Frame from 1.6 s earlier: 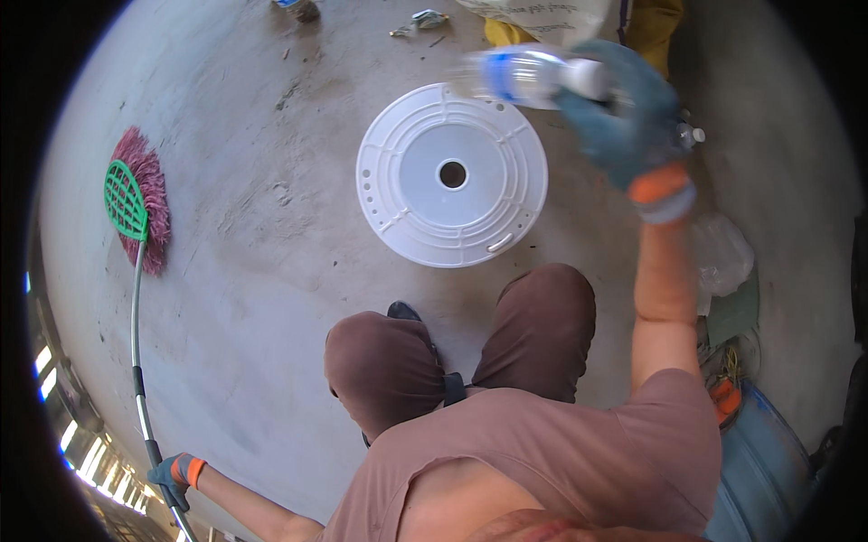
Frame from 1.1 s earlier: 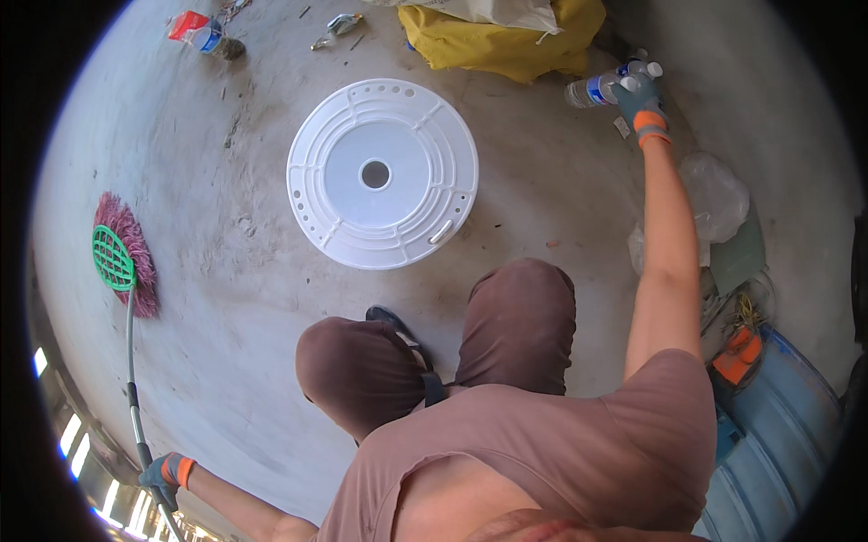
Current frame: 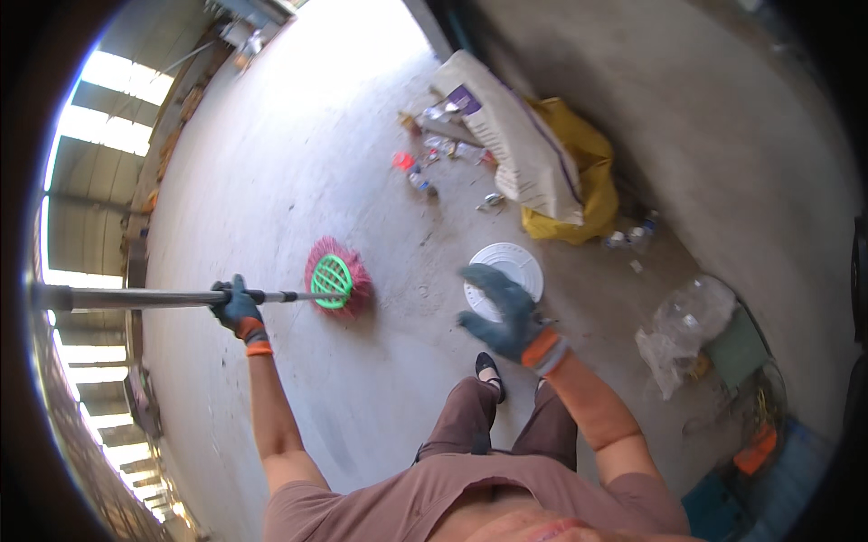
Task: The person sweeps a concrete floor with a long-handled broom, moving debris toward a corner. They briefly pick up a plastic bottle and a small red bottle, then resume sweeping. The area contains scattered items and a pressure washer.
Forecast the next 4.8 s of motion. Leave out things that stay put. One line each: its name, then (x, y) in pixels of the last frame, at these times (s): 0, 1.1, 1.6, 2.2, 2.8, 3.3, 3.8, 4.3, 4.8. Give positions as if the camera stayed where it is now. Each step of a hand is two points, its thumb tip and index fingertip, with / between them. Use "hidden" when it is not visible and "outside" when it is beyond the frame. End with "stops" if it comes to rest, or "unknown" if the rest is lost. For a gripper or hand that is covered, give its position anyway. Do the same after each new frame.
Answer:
long-handled broom with green head and pink bristles: (332, 280) (295, 484) outside outside (467, 521) outside outside outside outside
left hand: (237, 280)/(226, 287) (414, 414)/(412, 424) outside (645, 505)/(640, 510) (539, 521)/(536, 521) (546, 537)/(543, 538) outside outside outside

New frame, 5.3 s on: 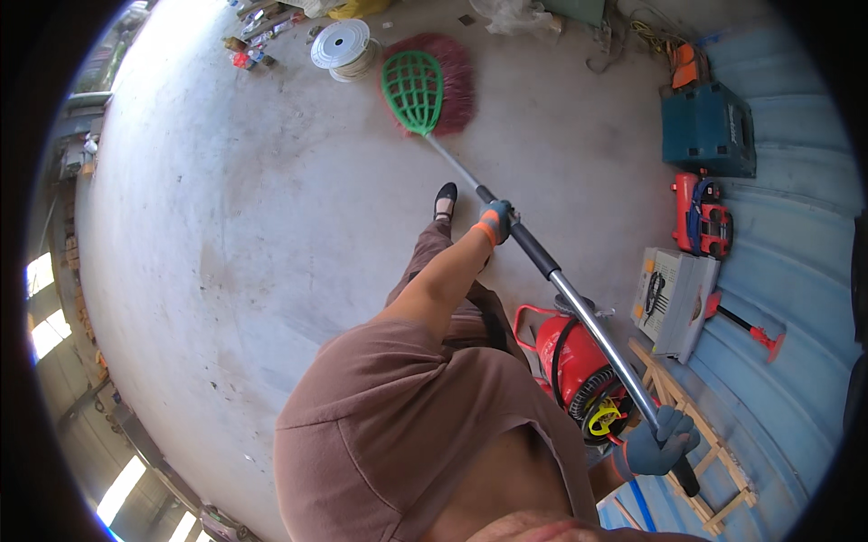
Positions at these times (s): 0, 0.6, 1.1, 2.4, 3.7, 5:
long-handled broom with green head and pink bristles: (414, 91) (360, 55) (335, 30) (391, 205) (140, 243) (124, 185)
left hand: (507, 203)/(506, 202) (523, 171)/(522, 174) (439, 96)/(440, 101) (475, 326)/(468, 318) (251, 245)/(253, 249) (202, 188)/(204, 191)
right hand: (687, 427)/(677, 441) (701, 520)/(697, 518) (522, 305)/(537, 318) outside (281, 429)/(283, 430) (147, 199)/(147, 201)

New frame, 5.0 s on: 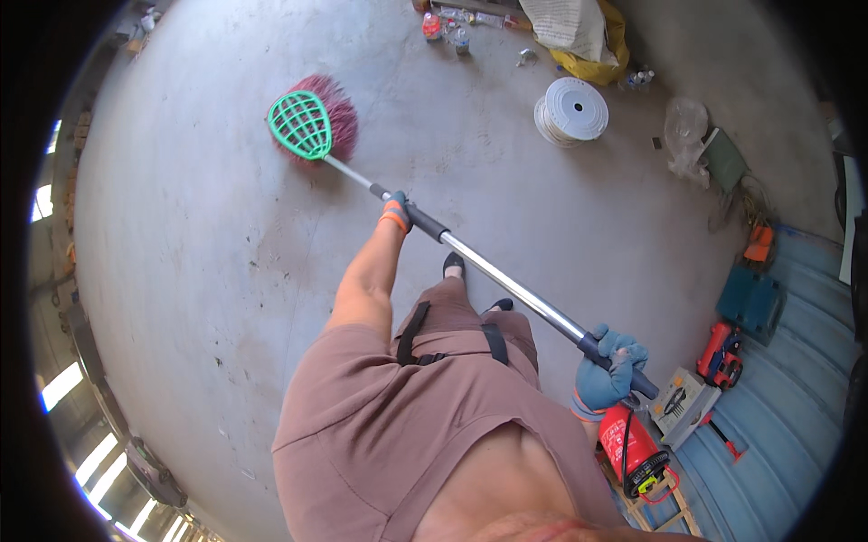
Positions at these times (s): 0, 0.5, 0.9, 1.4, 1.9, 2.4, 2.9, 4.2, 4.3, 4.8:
long-handled broom with green head and pink bristles: (302, 123) (334, 87) outside (305, 48) (301, 84) (301, 93) (304, 95) (301, 97) (301, 96) (301, 88)
dirty clear plastic bottle with blue label: (460, 39) (460, 39) (460, 39) (460, 39) (460, 39) (467, 46) (521, 83) hidden hidden (527, 102)
small plastic bottle with red label: (431, 26) (431, 26) (431, 26) (431, 26) (431, 26) (431, 26) (431, 26) (442, 33) (444, 35) (491, 88)
left hand: (403, 191)/(405, 198) (420, 154)/(423, 159) (407, 37)/(399, 31) (194, 97)/(199, 97) (208, 159)/(211, 159) (214, 161)/(221, 154) (216, 152)/(222, 146) (242, 173)/(244, 168) (244, 175)/(247, 169) (219, 154)/(223, 149)
right hand: (628, 351)/(630, 357) (690, 210)/(701, 216) unknown

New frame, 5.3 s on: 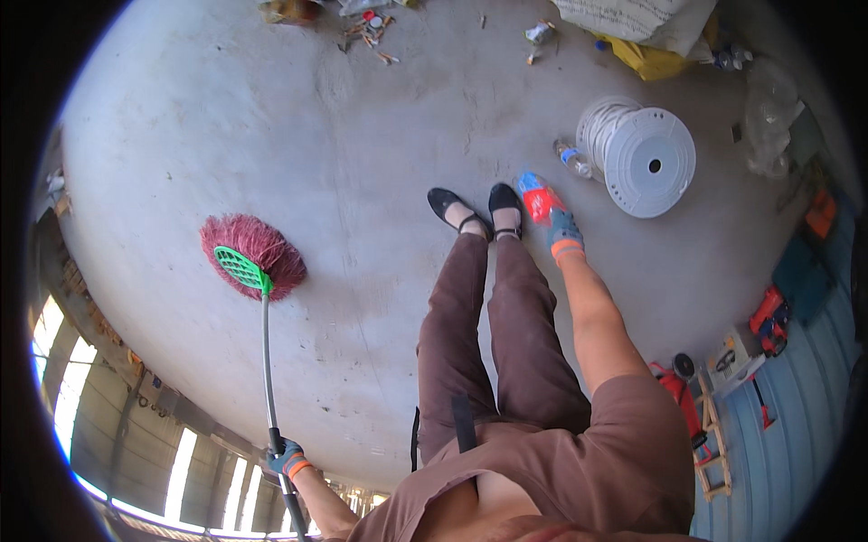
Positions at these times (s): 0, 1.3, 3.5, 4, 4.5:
long-handled broom with green head and pink bristles: (243, 267) hidden outside outside outside
small plastic bottle with red label: (540, 201) (550, 242) stops
left hand: (264, 448)/(266, 448) (283, 425)/(271, 417) (611, 414)/(608, 416) (543, 404)/(543, 403) (604, 391)/(597, 389)

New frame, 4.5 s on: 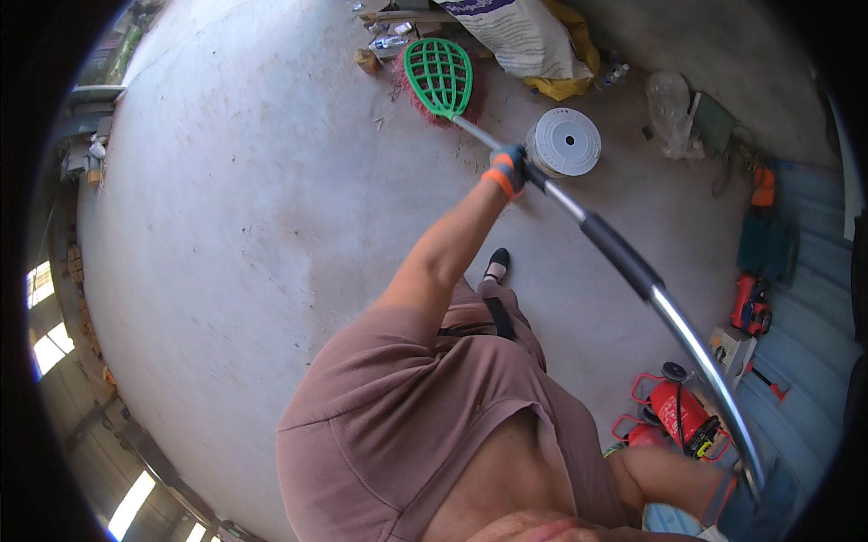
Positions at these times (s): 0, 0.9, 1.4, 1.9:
long-handled broom with green head and pink bristles: (438, 77) (405, 105) (370, 152) (332, 209)
left hand: (516, 147)/(514, 152) (531, 172)/(531, 181) (458, 197)/(461, 205) (421, 238)/(421, 246)

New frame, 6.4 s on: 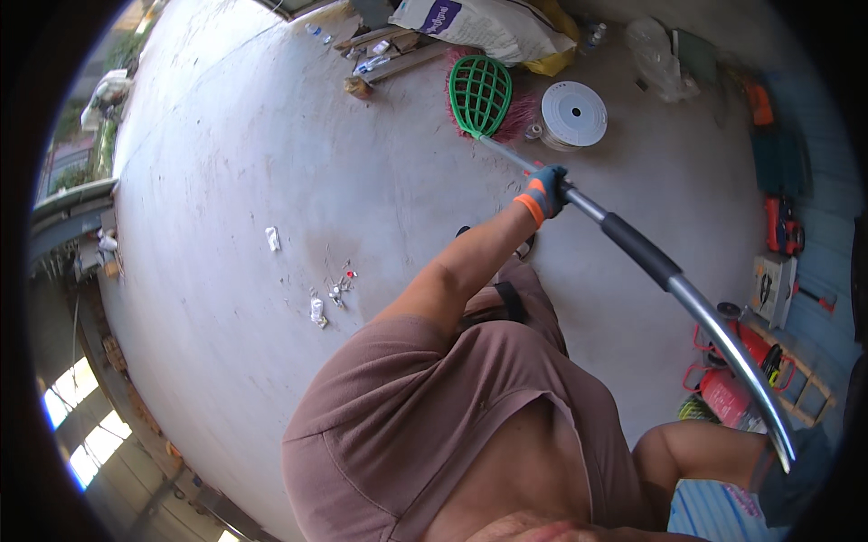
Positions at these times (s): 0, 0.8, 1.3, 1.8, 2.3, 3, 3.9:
long-handled broom with green head and pink bristles: (479, 95) (340, 167) (288, 272) (277, 221) (240, 137) (210, 91) (174, 75)
left hand: (555, 165)/(553, 172) (474, 205)/(471, 214) (374, 257)/(374, 264) (409, 204)/(408, 210) (353, 161)/(356, 165) (323, 104)/(326, 109) (283, 61)/(286, 63)

